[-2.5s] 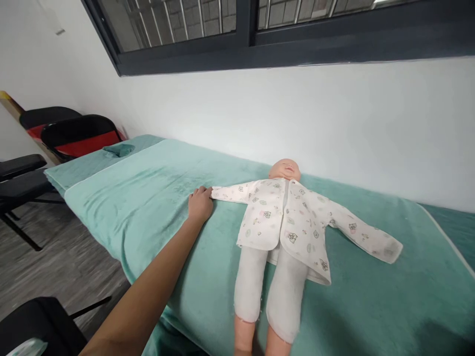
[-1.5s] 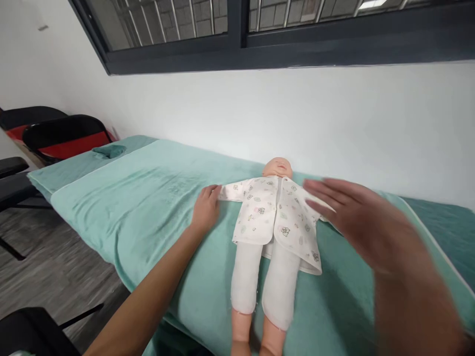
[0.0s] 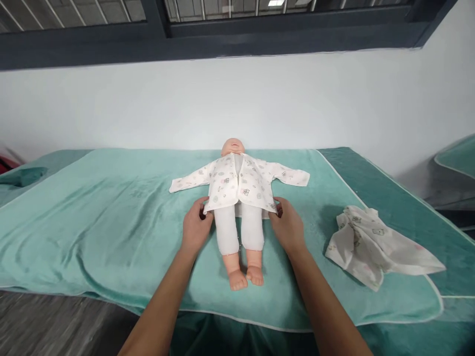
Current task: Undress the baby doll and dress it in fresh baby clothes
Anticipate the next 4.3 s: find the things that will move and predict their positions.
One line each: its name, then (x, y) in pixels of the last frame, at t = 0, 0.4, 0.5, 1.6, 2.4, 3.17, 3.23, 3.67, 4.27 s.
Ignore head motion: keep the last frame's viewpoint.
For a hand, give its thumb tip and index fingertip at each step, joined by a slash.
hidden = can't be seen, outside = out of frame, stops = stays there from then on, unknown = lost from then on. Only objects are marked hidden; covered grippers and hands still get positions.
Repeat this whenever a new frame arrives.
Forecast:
left hand: (209, 211)/(209, 198) (202, 207)/(202, 198) (204, 206)/(204, 199) (206, 205)/(209, 202) (213, 212)/(214, 196) (210, 212)/(209, 213) (211, 212)/(208, 213) (208, 225)/(205, 223) (217, 184)/(222, 184)
right hand: (273, 210)/(273, 199) (288, 193)/(289, 187) (298, 183)/(302, 181) (304, 173)/(302, 162) (258, 204)/(260, 190) (276, 225)/(271, 219) (283, 236)/(278, 228) (378, 268)/(373, 249) (264, 183)/(265, 191)

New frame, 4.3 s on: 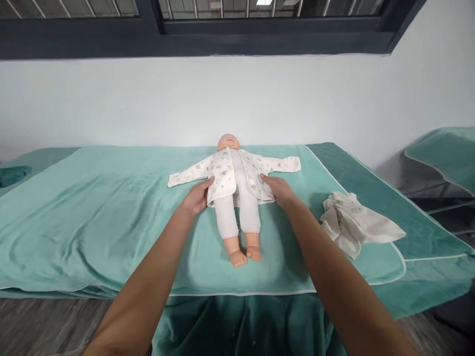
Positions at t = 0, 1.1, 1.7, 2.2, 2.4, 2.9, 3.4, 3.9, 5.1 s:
white printed baby pants: (353, 222) (353, 222) (353, 222) (346, 223) (344, 222) (305, 163) (229, 190) (227, 194) (223, 202)
left hand: (215, 177)/(219, 177) (191, 167)/(200, 167) (171, 174)/(175, 169) (197, 181)/(193, 173) (217, 190)/(218, 179) (307, 213)/(293, 189) (232, 167)/(239, 167) (204, 140)/(211, 151) (205, 124)/(206, 128)
right hand: (259, 175)/(260, 182) (264, 181)/(261, 178) (283, 196)/(282, 190) (378, 238)/(364, 216) (372, 227)/(360, 217) (341, 89)/(358, 85) (239, 222)/(224, 212) (222, 124)/(237, 138) (217, 154)/(222, 186)

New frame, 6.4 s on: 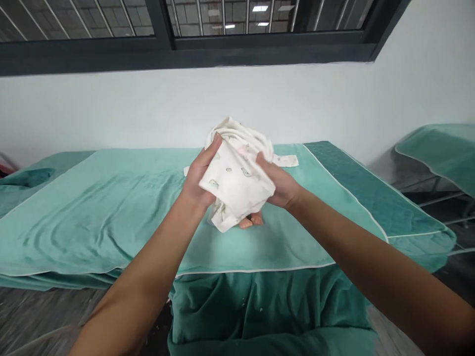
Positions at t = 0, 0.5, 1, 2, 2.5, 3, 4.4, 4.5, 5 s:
white printed baby pants: (236, 173) (232, 179) (242, 184) (249, 227) (249, 230) (247, 222) (238, 212) (237, 212) (236, 208)
left hand: (226, 132)/(242, 137) (247, 148)/(244, 152) (241, 158)/(249, 162) (263, 209)/(259, 216) (261, 211)/(261, 217) (267, 203)/(265, 205) (244, 192)/(239, 189) (242, 193)/(241, 191) (239, 172)/(237, 172)
right hand: (257, 147)/(228, 162) (242, 153)/(230, 161) (267, 148)/(234, 170) (259, 214)/(256, 206) (259, 216)/(256, 209) (268, 202)/(265, 198) (241, 191)/(252, 191) (245, 193)/(255, 192) (231, 202)/(237, 206)

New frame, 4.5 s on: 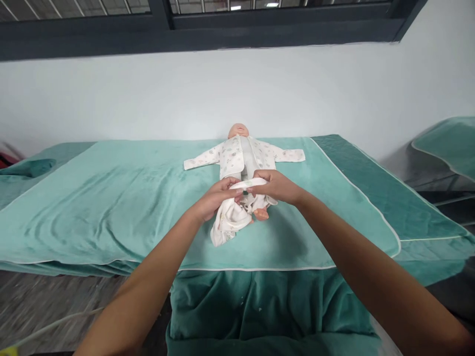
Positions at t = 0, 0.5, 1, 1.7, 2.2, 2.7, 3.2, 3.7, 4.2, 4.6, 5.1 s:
white printed baby pants: (237, 210) (236, 206) (237, 206) (241, 206) (241, 203) (237, 200) (241, 196) (244, 194) (245, 195) (243, 196) (242, 213)
left hand: (244, 190)/(242, 188) (241, 167)/(239, 167) (238, 170)/(237, 170) (247, 186)/(247, 186) (243, 176)/(246, 182) (232, 172)/(245, 176) (236, 174)/(239, 174) (242, 181)/(245, 180) (235, 178)/(233, 194) (240, 191)/(235, 178) (245, 208)/(239, 201)
right hand: (246, 189)/(258, 189) (232, 199)/(238, 203) (231, 191)/(237, 191) (242, 178)/(245, 181) (240, 182)/(239, 180) (237, 187)/(235, 184) (236, 190)/(236, 192) (240, 176)/(237, 177) (242, 180)/(239, 179) (238, 187)/(235, 185) (241, 203)/(240, 199)

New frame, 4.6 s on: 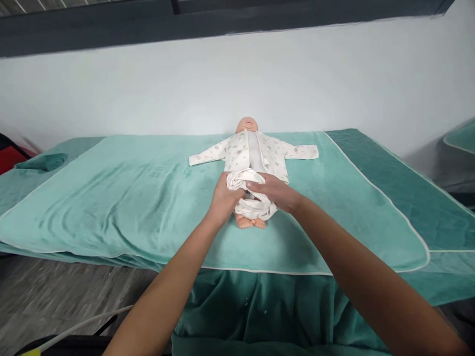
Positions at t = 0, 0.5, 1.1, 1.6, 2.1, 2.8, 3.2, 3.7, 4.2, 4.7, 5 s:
white printed baby pants: (249, 196) (249, 213) (244, 224) (244, 225) (241, 224) (239, 218) (238, 213) (237, 203) (247, 206) (250, 209) (250, 209)
left hand: (246, 190)/(241, 177) (252, 210)/(245, 201) (238, 229)/(236, 224) (238, 230)/(231, 219) (231, 229)/(234, 214) (232, 221)/(237, 213) (224, 213)/(229, 209) (219, 204)/(221, 196) (220, 188)/(221, 184) (241, 178)/(240, 164) (244, 166)/(244, 164)
right hand: (244, 186)/(241, 184) (248, 202)/(246, 199) (246, 208)/(247, 202) (244, 209)/(245, 204) (244, 217)/(244, 213) (246, 212)/(247, 209) (243, 214)/(243, 211) (244, 205)/(246, 204) (260, 191)/(259, 196) (262, 174)/(267, 170) (256, 163)/(260, 168)

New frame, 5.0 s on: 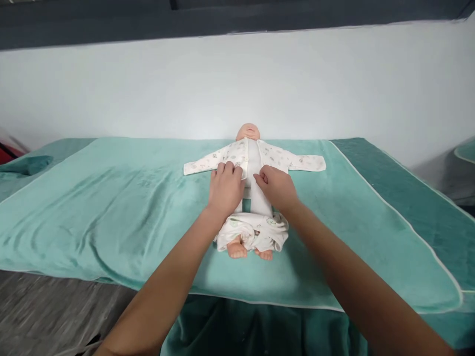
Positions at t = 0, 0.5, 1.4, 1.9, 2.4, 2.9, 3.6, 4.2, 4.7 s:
white printed baby jacket: (253, 160) (249, 167) stops
white printed baby pants: (252, 231) (252, 231) (252, 231) (249, 235) (248, 235) (253, 224) (259, 222) (252, 212) (252, 212)
left hand: (243, 180)/(243, 178) (199, 168)/(197, 174) (194, 185)/(192, 181) (226, 193)/(223, 195) (232, 208)/(228, 211) (238, 203)/(234, 208) (256, 199)/(248, 206) (233, 185)/(226, 188) (232, 192)/(226, 195)
right hand: (257, 177)/(262, 182) (291, 164)/(293, 178) (320, 185)/(319, 183) (275, 221)/(275, 219) (273, 216)/(279, 217) (270, 190)/(275, 191) (276, 190)/(276, 182) (272, 187)/(274, 188) (270, 187)/(273, 196)

